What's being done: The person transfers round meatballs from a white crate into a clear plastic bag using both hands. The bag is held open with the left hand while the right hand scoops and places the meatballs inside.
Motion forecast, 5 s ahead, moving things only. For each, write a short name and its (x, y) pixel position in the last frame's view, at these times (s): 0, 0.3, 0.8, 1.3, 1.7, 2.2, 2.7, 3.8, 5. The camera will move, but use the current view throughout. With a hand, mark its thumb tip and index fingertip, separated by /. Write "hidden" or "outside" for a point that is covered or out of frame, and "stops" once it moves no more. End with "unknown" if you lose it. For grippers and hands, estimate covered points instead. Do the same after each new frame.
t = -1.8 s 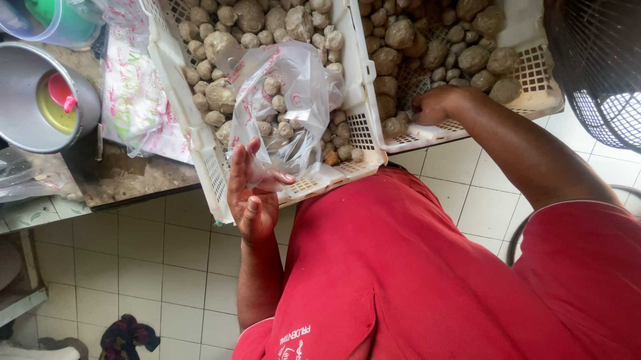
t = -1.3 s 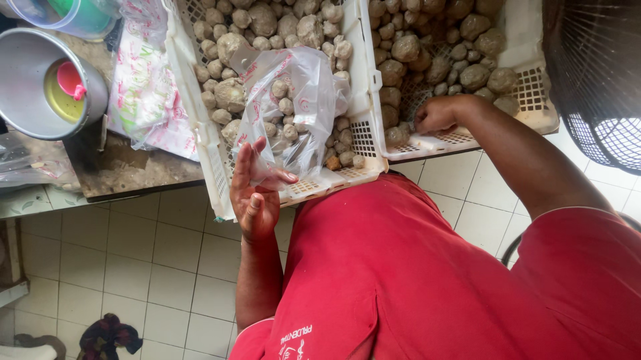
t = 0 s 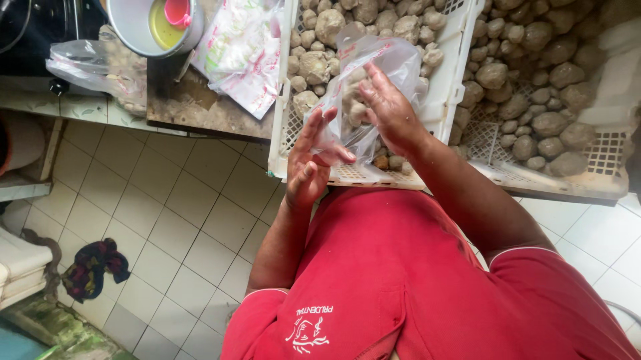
clear plastic bag with red print: (366, 100) (357, 99) (392, 99) (419, 144) (391, 134) (415, 120) (399, 126) (391, 122) (386, 119)
handful of small meatballs: hidden hidden hidden hidden hidden hidden hidden (486, 54) (536, 83)
left hand: (308, 168)/(317, 110) (286, 164)/(296, 107) (301, 157)/(322, 83) (352, 194)/(351, 130) (350, 192)/(348, 133) (389, 166)/(400, 108) (371, 150)/(363, 105) (350, 133)/(366, 113) (347, 132)/(366, 110)
right hand: (364, 87)/(356, 70) (475, 74)/(469, 72) (394, 131)/(385, 93) (461, 175)/(450, 163) (494, 102)/(489, 78) (475, 72)/(489, 50) (415, 150)/(422, 111) (460, 81)/(489, 39) (578, 62)/(551, 46)

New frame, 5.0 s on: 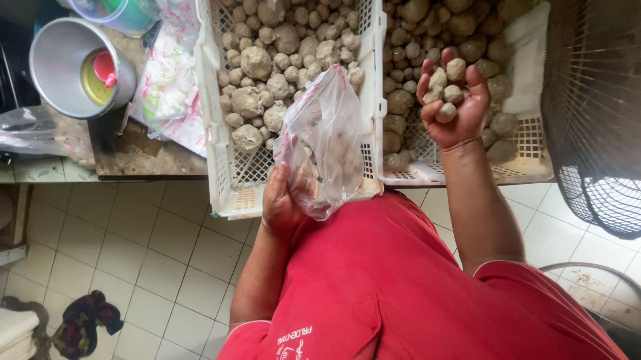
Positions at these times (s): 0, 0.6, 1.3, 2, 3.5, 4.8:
clear plastic bag with red print: (320, 143) (310, 152) (323, 148) (317, 145) (320, 144) (313, 142)
handful of small meatballs: (445, 88) (310, 160) hidden hidden hidden hidden
handful of small meatballs: hidden hidden hidden (406, 49) (432, 55) hidden
left hand: (286, 162)/(301, 138) (278, 175)/(287, 154) (272, 169)/(285, 143) (271, 167)/(284, 141) (276, 166)/(288, 140) (271, 167)/(284, 140)
right hand: (473, 65)/(447, 55) (323, 134)/(313, 125) (392, 67)/(409, 31) (399, 58)/(403, 41) (416, 57)/(422, 47) (347, 146)/(340, 136)

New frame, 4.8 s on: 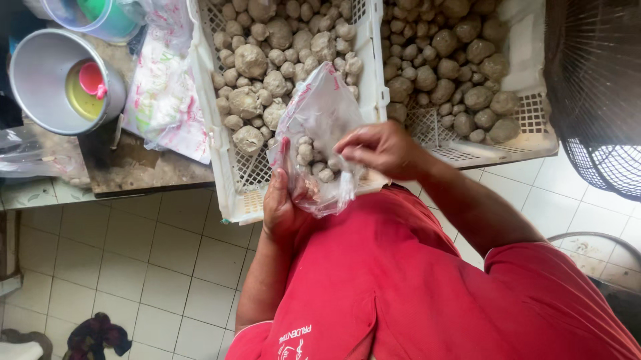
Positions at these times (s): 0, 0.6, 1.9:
right hand: (353, 144)/(346, 134) (400, 32)/outside (497, 72)/(469, 54)

